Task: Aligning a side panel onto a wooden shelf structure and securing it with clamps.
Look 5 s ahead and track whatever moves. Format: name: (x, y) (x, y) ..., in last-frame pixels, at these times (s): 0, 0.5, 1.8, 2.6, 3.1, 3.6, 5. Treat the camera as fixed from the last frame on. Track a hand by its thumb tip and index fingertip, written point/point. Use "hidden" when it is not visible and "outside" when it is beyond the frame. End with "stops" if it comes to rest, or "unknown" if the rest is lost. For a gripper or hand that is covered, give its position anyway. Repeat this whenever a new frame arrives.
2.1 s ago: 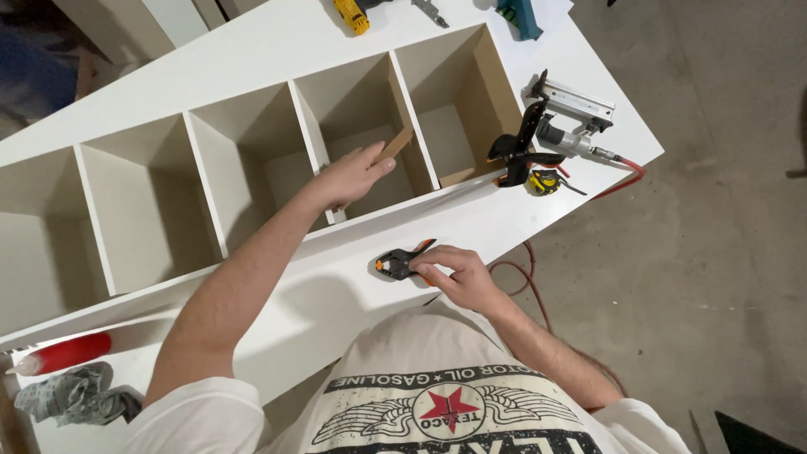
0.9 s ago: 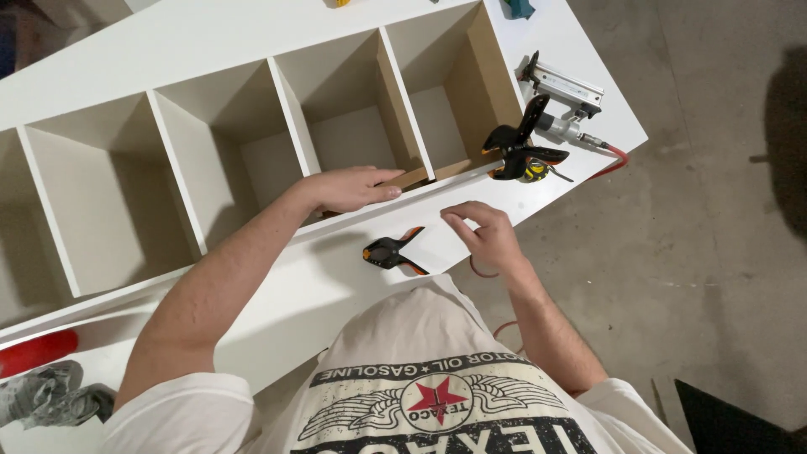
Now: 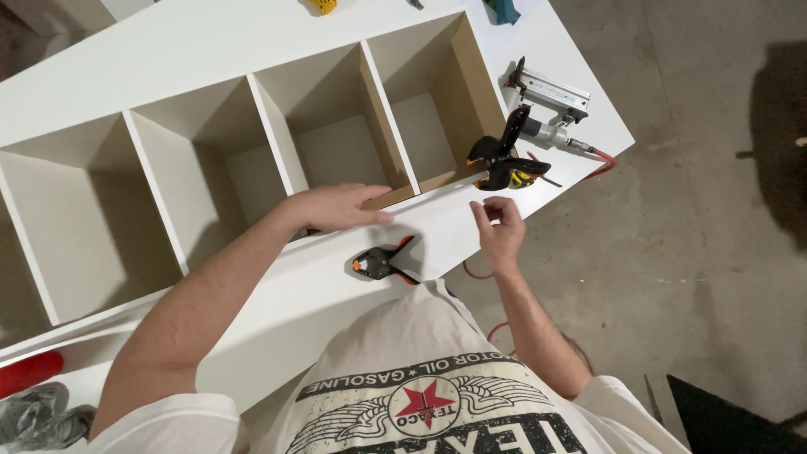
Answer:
short brown wooden strip: (368, 206) (370, 203) (364, 208) (359, 207) (362, 204) (360, 210) (349, 215)
left hand: (385, 216)/(390, 192) (369, 225)/(388, 189) (388, 203)/(378, 213) (391, 201)/(373, 211) (383, 200)/(390, 190) (389, 204)/(397, 196) (322, 230)/(320, 231)
right hand: (471, 203)/(484, 202) (479, 194)/(502, 187) (398, 168)/(406, 147) (395, 163)/(409, 137) (382, 218)/(393, 224) (388, 214)/(396, 216) (388, 214)/(385, 194)

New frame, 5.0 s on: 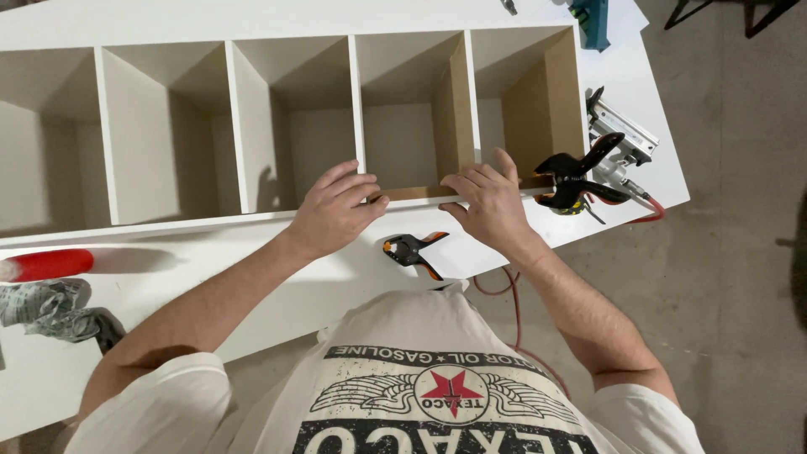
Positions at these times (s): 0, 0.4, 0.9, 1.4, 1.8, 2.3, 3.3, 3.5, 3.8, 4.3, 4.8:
black and orange spring clamp: (407, 250) (407, 250) (408, 252) (448, 260) (460, 251) (459, 254) (466, 302) (462, 303) (482, 278) (479, 284) (506, 269)
left hand: (385, 202)/(381, 202) (402, 207)/(397, 188) (398, 208)/(397, 189) (398, 208)/(395, 188) (398, 209)/(395, 190) (399, 209)/(395, 190) (401, 210)/(397, 189) (403, 211)/(399, 188) (394, 214)/(391, 189) (396, 218)/(390, 198) (399, 210)/(391, 186)
right hand: (444, 204)/(447, 184) (442, 206)/(446, 184) (426, 284)/(433, 231) (453, 285)/(461, 260) (467, 268)/(491, 242) (486, 266)/(492, 263) (480, 290)/(468, 282) (472, 305)/(448, 282) (490, 295)/(466, 268) (501, 299)/(464, 276) (495, 275)/(496, 246)

